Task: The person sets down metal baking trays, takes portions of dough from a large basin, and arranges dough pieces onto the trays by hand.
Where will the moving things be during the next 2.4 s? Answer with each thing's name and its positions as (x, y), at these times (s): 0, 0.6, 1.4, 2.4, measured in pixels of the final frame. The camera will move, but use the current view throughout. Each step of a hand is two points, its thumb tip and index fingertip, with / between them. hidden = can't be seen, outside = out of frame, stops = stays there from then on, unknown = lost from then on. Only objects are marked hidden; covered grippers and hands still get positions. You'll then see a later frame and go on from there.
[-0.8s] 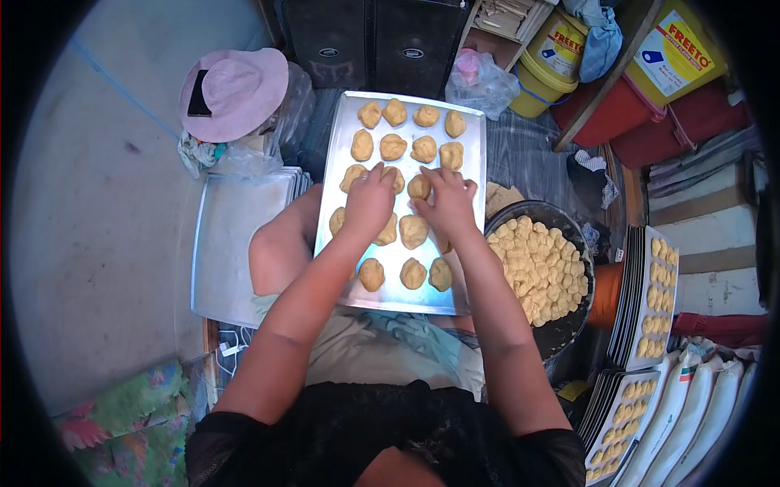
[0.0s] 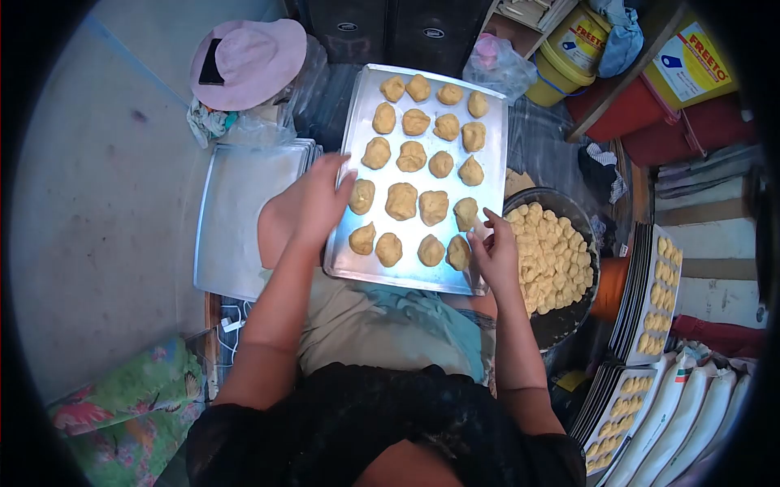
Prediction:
metal baking tray with dough pieces: (420, 178) (398, 175) (415, 182) hidden
empty metal baking tray: (247, 220) (247, 220) (227, 218) (420, 180)
left hand: (354, 174)/(348, 156) (340, 257)/(331, 236) (188, 268)/(196, 261) (337, 243)/(330, 220)
right hand: (472, 236)/(483, 215) (410, 255)/(408, 239) (346, 278)/(335, 261) (489, 219)/(505, 199)

